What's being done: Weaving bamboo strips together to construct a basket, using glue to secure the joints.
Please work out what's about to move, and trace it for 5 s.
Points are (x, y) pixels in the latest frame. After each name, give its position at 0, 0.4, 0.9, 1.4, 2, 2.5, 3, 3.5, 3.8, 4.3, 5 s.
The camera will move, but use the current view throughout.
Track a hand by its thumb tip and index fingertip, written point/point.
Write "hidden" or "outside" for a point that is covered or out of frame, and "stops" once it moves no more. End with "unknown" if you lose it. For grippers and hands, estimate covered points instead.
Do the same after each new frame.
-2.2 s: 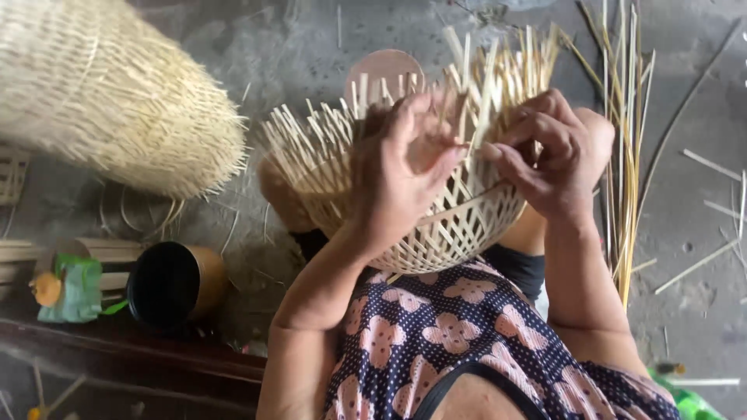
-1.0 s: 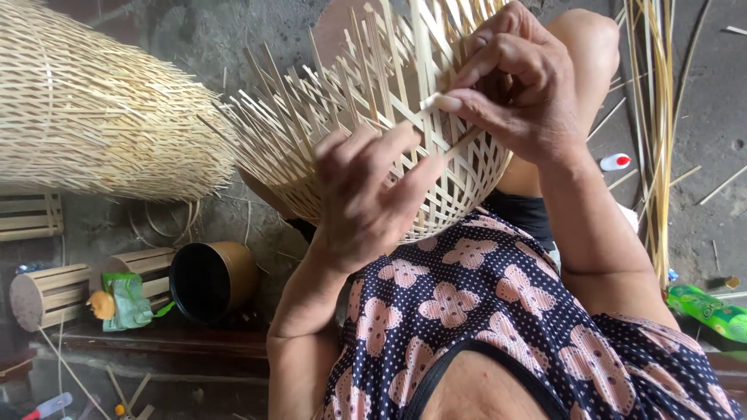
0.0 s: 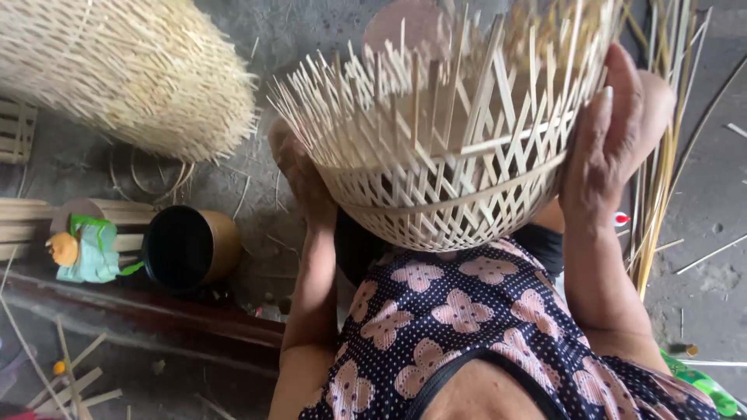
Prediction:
left hand: (325, 155)/(297, 129) (400, 172)/(395, 175) (472, 171)/(473, 136) (477, 167)/(463, 142) (465, 162)/(467, 143) (455, 150)/(455, 103) (447, 152)/(453, 94) (462, 162)/(456, 145) (469, 167)/(459, 153) (459, 160)/(459, 159) (462, 159)/(459, 149)
right hand: (603, 102)/(614, 55) (597, 99)/(608, 62) (572, 110)/(579, 113) (482, 164)/(494, 139) (477, 166)/(482, 147) (499, 158)/(503, 148) (498, 150)/(504, 134) (480, 149)/(475, 129) (499, 151)/(499, 144) (482, 151)/(477, 117) (490, 153)/(503, 145)

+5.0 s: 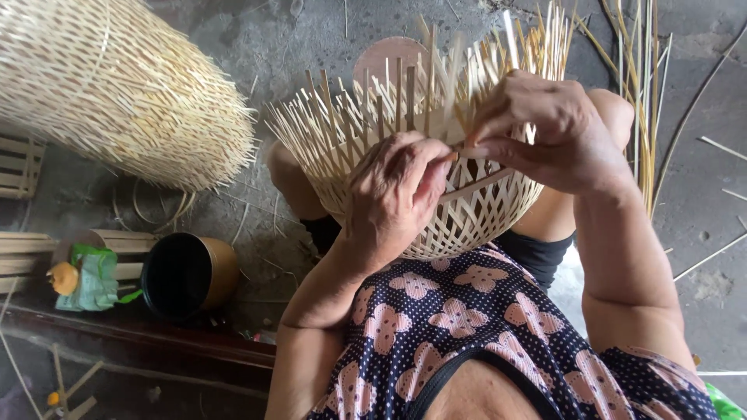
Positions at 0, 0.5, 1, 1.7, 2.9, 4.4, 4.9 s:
left hand: (444, 162)/(439, 152) (439, 155)/(438, 141) (426, 149)/(418, 156) (445, 154)/(430, 154) (438, 154)/(440, 126) (460, 157)/(460, 142) (442, 152)/(435, 139)
right hand: (467, 154)/(477, 146) (461, 164)/(457, 152) (457, 165)/(467, 137) (503, 125)/(515, 115) (537, 121)/(543, 120) (476, 136)/(477, 134) (497, 130)/(508, 124)

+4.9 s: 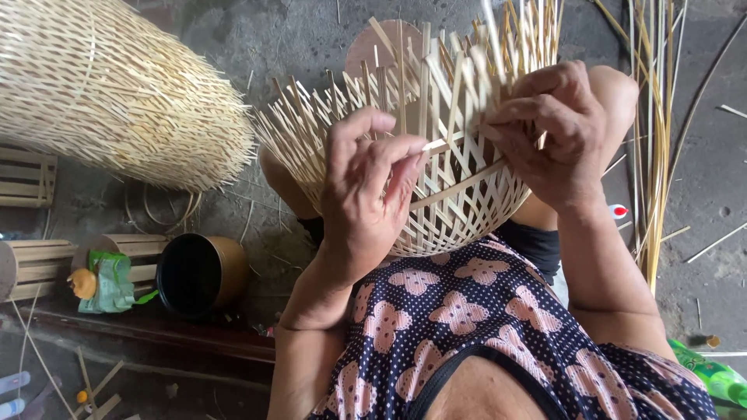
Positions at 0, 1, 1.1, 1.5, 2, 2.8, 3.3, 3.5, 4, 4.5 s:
left hand: (425, 152)/(416, 140) (429, 168)/(420, 144) (438, 168)/(420, 134) (436, 169)/(411, 135) (440, 176)/(412, 136) (432, 166)/(386, 129) (431, 166)/(439, 143) (439, 170)/(435, 138) (438, 172)/(433, 140) (439, 172)/(430, 141)
right hand: (484, 124)/(495, 117) (449, 153)/(451, 135) (448, 152)/(451, 135) (444, 156)/(450, 135) (444, 148)/(447, 133) (489, 133)/(499, 124) (495, 131)/(506, 130) (509, 121)/(508, 113) (479, 140)/(489, 127) (454, 133)/(449, 106)

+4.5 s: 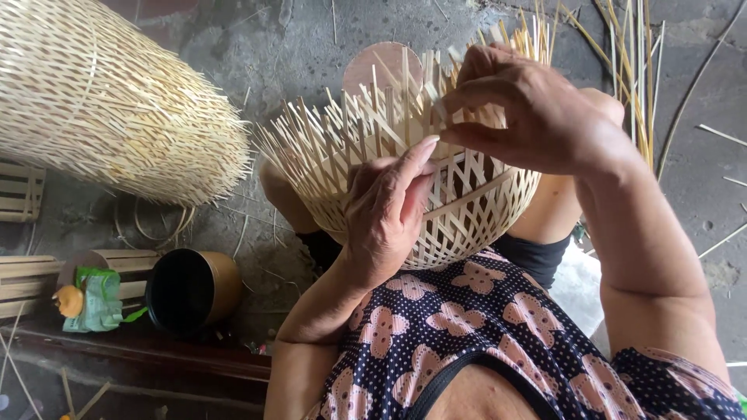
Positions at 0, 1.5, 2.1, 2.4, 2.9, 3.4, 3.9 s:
unfinished bowl-shaped bamboo basket: (413, 159) (408, 162) (425, 153) (431, 147) (424, 148) stops
left hand: (433, 176)/(425, 144) (421, 172)/(416, 155) (436, 167)/(431, 154) (435, 169)/(432, 154) (425, 171)/(421, 152) (426, 174)/(424, 153) (421, 177)/(419, 160)
right hand: (447, 139)/(442, 113) (446, 149)/(455, 136) (473, 124)/(461, 111) (536, 76)/(533, 66) (519, 182)/(509, 137) (496, 217)/(493, 148) (546, 117)/(547, 115)

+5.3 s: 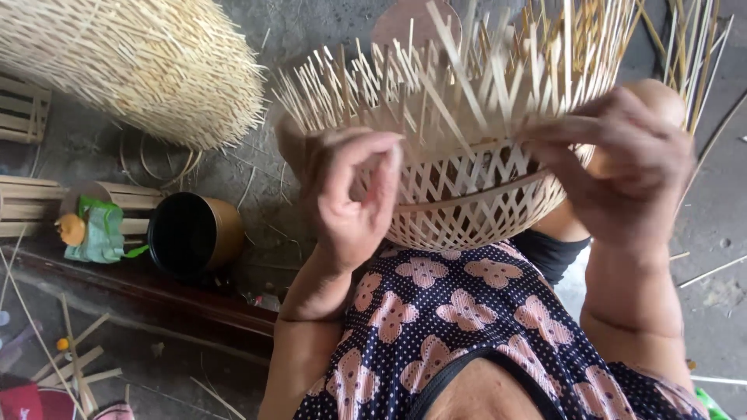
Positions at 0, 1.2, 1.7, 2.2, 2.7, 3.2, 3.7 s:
unfinished bowl-shaped bamboo basket: (455, 131) (440, 132) (448, 128) (459, 123) (458, 128) (466, 130) (468, 131)
left hand: (396, 145)/(390, 137) (465, 121)/(462, 108) (467, 123)/(458, 70) (468, 120)/(472, 101) (459, 133)/(480, 115) (460, 138)/(474, 127) (473, 154)/(477, 134)
right hand: (538, 146)/(558, 131) (501, 104)/(499, 93) (491, 133)/(498, 115) (517, 84)/(523, 66) (549, 181)/(564, 135) (536, 197)/(550, 135) (577, 129)/(580, 130)

